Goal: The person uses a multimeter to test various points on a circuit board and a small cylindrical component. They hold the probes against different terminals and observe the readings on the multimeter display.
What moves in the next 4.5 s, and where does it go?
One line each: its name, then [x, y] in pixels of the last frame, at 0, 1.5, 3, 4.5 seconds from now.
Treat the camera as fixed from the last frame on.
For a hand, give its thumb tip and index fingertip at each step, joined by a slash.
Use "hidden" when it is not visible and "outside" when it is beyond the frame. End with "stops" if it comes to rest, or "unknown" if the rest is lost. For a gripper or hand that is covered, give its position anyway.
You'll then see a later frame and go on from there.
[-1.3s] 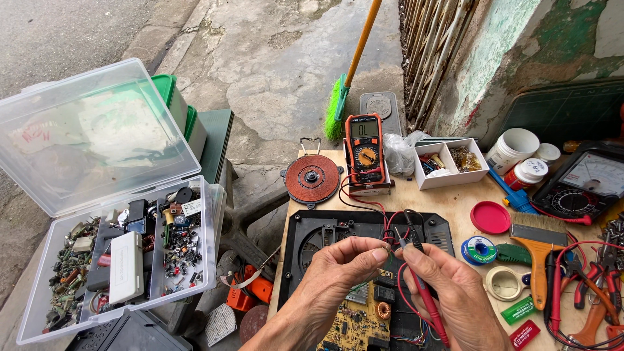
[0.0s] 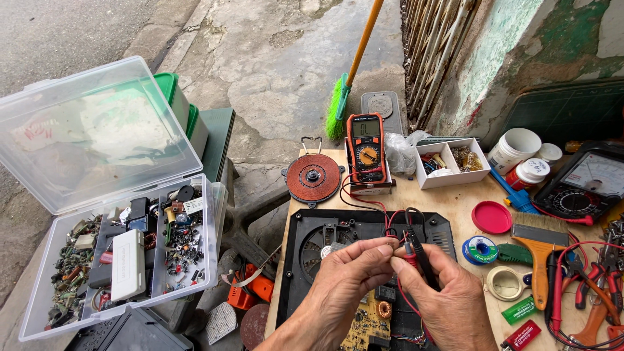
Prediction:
black multimeter probe: [422, 259] [414, 258] [481, 257] [446, 238]
red multimeter probe: [412, 265] [417, 302] [398, 294] [399, 299]
small cylindrical component: [397, 250] [390, 250] [385, 241] [384, 242]
left hand: [388, 248]/[396, 243] [385, 249]/[386, 241] [382, 246]/[381, 241] [382, 248]/[388, 243]
right hand: [397, 266]/[396, 250] [400, 268]/[394, 260] [473, 232]/[450, 251] [413, 243]/[425, 236]

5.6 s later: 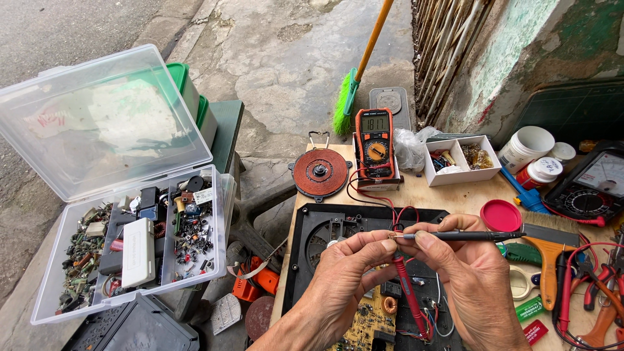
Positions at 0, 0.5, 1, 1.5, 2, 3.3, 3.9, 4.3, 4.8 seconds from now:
black multimeter probe: [458, 236] [458, 236] [457, 236] [458, 235] [458, 236] [471, 291] [457, 287] [432, 301] [419, 320]
red multimeter probe: [409, 295] [410, 295] [408, 292] [409, 292] [410, 295] [450, 310] [438, 304] [419, 320] [400, 332]
left hand: [391, 243]/[397, 238] [391, 243]/[396, 239] [391, 242]/[395, 238] [392, 242]/[397, 238] [393, 245]/[397, 241] [319, 232]/[318, 228] [317, 291]/[318, 292] [310, 296]/[306, 284] [326, 332]/[330, 312]
right hand: [424, 238]/[436, 233] [423, 239]/[437, 232] [423, 237]/[435, 232] [423, 237]/[435, 233] [423, 239]/[434, 235] [440, 296]/[438, 315] [430, 291]/[434, 313] [408, 309]/[417, 338] [394, 327]/[392, 327]

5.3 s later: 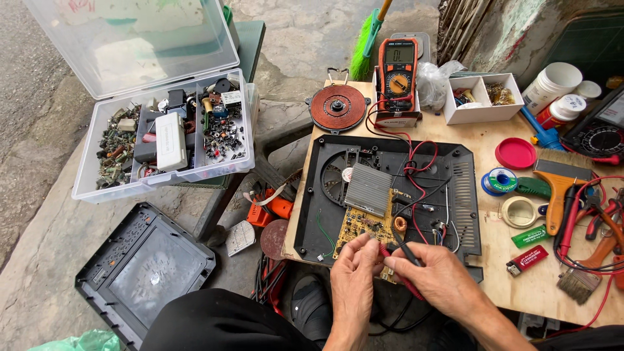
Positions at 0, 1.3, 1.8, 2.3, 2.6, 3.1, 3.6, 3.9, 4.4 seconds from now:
black multimeter probe: [407, 251] [405, 224] stops
left hand: [374, 244]/[373, 237] [366, 227]/[368, 223] [371, 226]/[373, 223] [370, 225]/[374, 223] [370, 225]/[373, 224] [369, 231]/[367, 220] [366, 227]/[369, 222] [369, 227]/[368, 222] [373, 226]/[369, 225]
right hand: [387, 260]/[392, 275] [387, 223]/[388, 219] [384, 225]/[382, 221] stops

